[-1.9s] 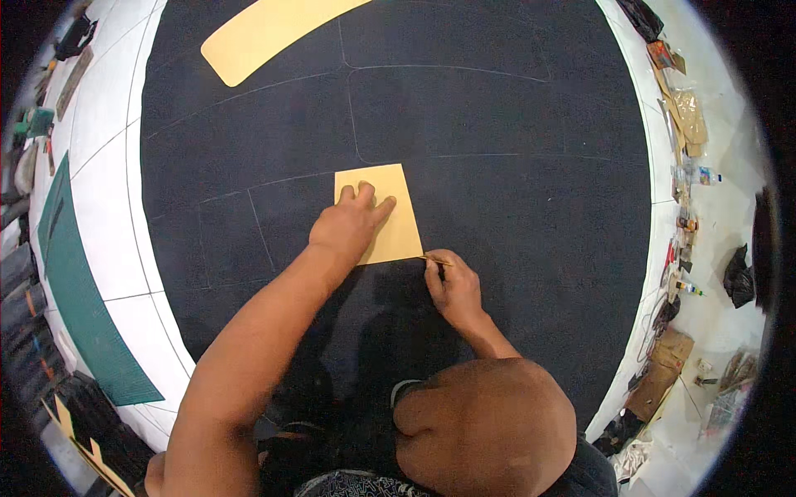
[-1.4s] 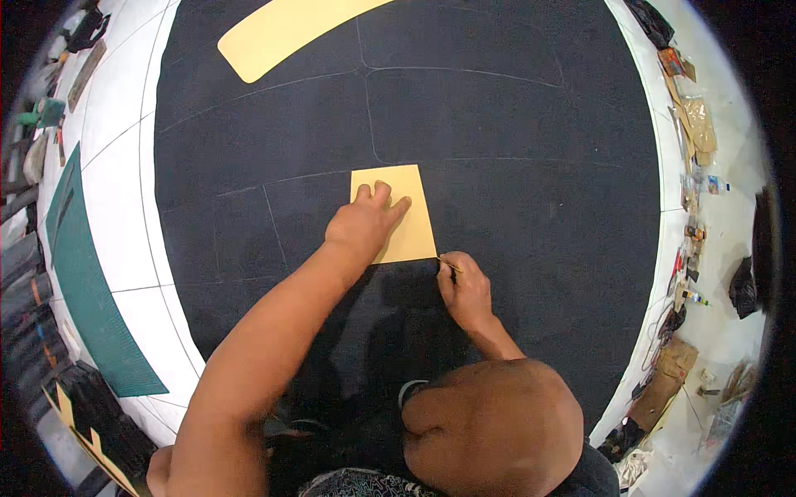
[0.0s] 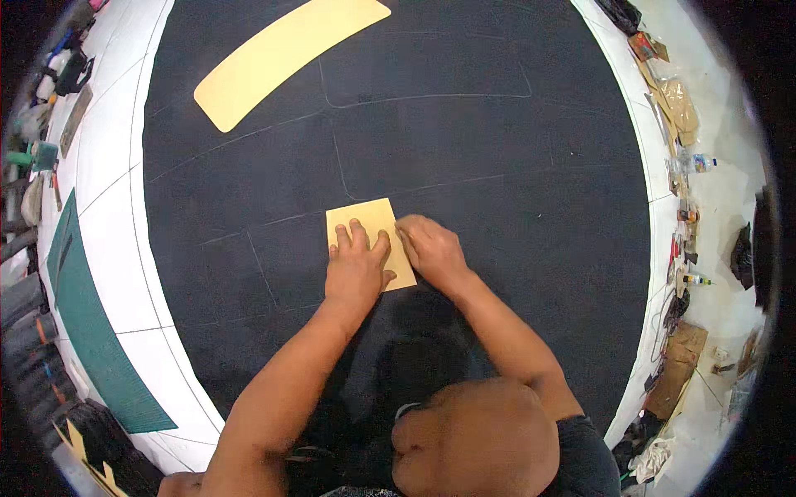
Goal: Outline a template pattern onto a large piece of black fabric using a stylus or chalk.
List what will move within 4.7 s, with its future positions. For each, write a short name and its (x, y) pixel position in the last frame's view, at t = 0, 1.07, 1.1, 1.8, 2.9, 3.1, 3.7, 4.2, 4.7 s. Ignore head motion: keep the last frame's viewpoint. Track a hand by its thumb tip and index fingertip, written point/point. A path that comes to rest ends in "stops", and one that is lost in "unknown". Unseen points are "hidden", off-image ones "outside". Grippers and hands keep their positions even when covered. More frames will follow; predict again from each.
yellow trapezoid cardboard template: (367, 242) (367, 242) (367, 242) (367, 242) (367, 227) (388, 236) (428, 240) (432, 230) (432, 231)
thin gold marking stylus: (405, 235) (384, 326) (385, 324) (329, 338) (403, 230) (407, 232) (456, 263) (462, 251) (464, 251)
left hand: (388, 275)/(381, 233) (191, 343)/(192, 312) (196, 341)/(196, 309) (268, 310)/(269, 278) (369, 274)/(355, 231) (396, 256)/(370, 240) (402, 269)/(401, 241) (402, 250)/(386, 208) (403, 251)/(385, 207)
right hand: (404, 235)/(401, 226) (389, 333)/(376, 327) (389, 328)/(376, 322) (352, 346)/(317, 330) (401, 238)/(393, 228) (406, 232)/(400, 225) (445, 268)/(454, 240) (453, 253)/(460, 227) (453, 252)/(462, 225)

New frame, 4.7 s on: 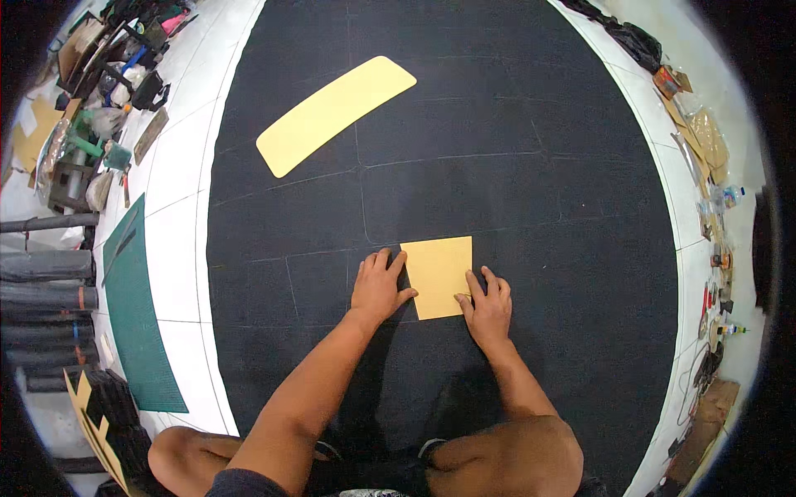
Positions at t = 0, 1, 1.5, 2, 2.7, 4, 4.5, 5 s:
thin gold marking stylus: (470, 298) (472, 297) (472, 298) (470, 298) (470, 298) (423, 239) (419, 242) (451, 241)
left hand: (413, 292)/(401, 254) (412, 293)/(400, 252) (412, 293)/(400, 253) (412, 293)/(400, 252) (413, 293)/(400, 253) (435, 290)/(437, 257) stops
right hand: (460, 298)/(470, 275) (464, 300)/(473, 277) (464, 299)/(473, 277) (464, 299)/(473, 277) (465, 300)/(474, 277) (417, 238)/(415, 236) (412, 242)/(412, 240) (448, 242)/(447, 239)

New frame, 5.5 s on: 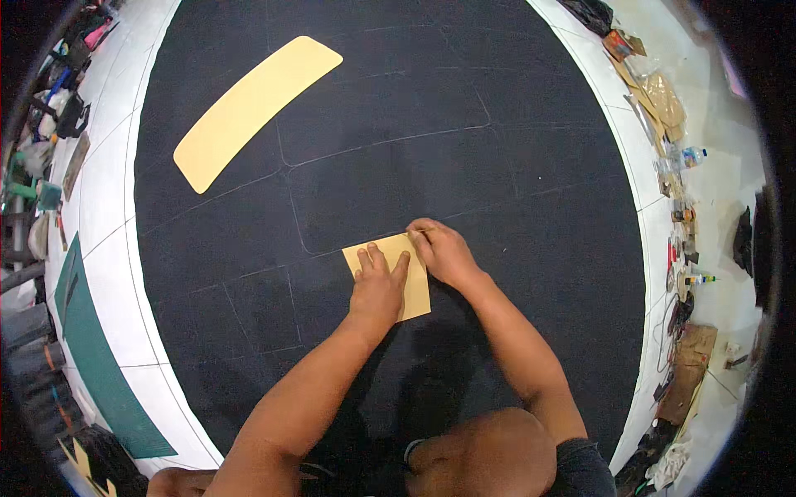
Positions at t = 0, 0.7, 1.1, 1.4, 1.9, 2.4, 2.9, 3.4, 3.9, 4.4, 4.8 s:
thin gold marking stylus: (419, 232) (431, 235) (431, 259) (436, 302) (440, 311) (442, 311) (400, 327) (401, 325) (403, 324) (444, 311) (433, 316)
left hand: (392, 299)/(405, 252) (389, 299)/(403, 250) (391, 299)/(403, 249) (389, 299)/(403, 249) (393, 300)/(404, 248) (393, 300)/(403, 247) (380, 300)/(403, 250) stops
right hand: (418, 233)/(416, 227) (429, 238)/(427, 230) (431, 264)/(428, 254) (436, 305)/(432, 297) (439, 312)/(437, 305) (439, 314)/(438, 308) (396, 331)/(395, 324) unknown

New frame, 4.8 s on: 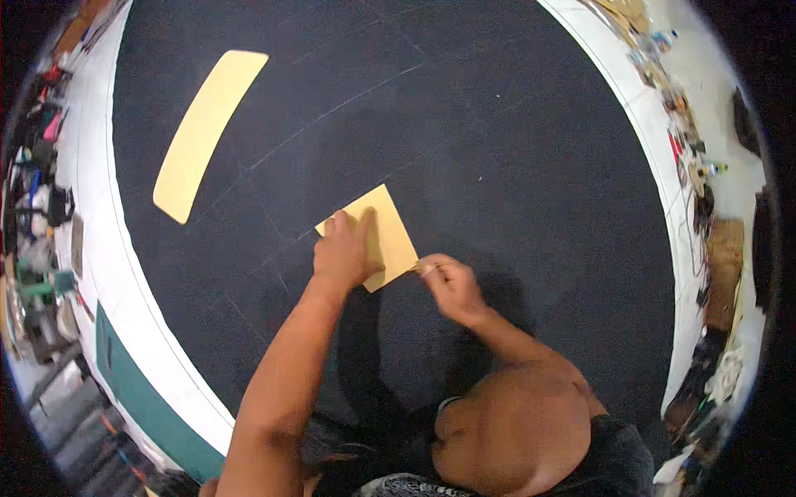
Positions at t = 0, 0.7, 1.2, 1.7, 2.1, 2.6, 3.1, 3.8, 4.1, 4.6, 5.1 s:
yellow trapezoid cardboard template: (371, 236) (257, 199) (253, 161) (171, 156) (216, 150) (266, 170) (292, 165) (286, 192) (272, 215) (271, 215) (281, 221)
thin gold marking stylus: (425, 267) (509, 178) hidden hidden hidden (453, 113) (386, 189) (385, 182) (389, 183) stops
left hand: (370, 272)/(367, 209) (268, 244)/(261, 231) (286, 208)/(280, 191) (240, 225)/(251, 213) (264, 206)/(264, 191) (293, 213)/(291, 193) (320, 214)/(320, 192) (280, 240)/(286, 216) (265, 257)/(272, 237) stops
right hand: (426, 266)/(420, 267) (521, 172)/(487, 172) unknown

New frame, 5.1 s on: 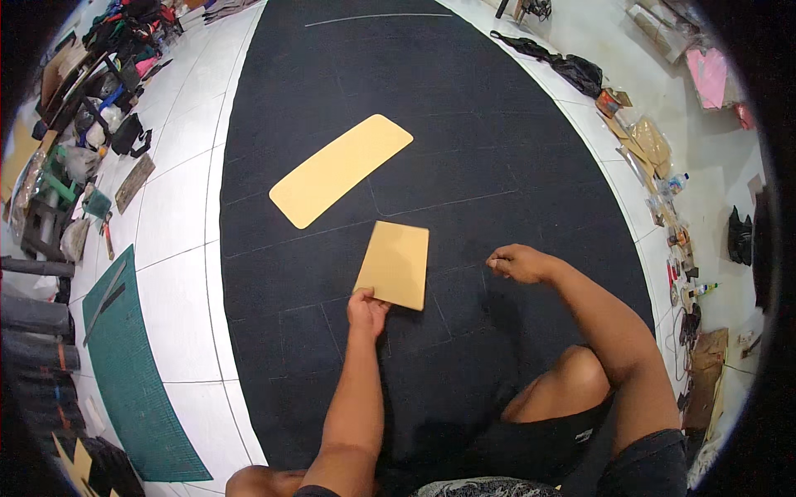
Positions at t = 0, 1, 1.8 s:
yellow trapezoid cardboard template: (396, 265) (384, 292) (464, 267)
thin gold marking stylus: (496, 258) (496, 254) (546, 294)
left hand: (367, 288)/(374, 274) (368, 303)/(343, 277) (437, 290)/(437, 271)
right hand: (490, 262)/(490, 266) (490, 259)/(487, 258) (540, 291)/(541, 297)

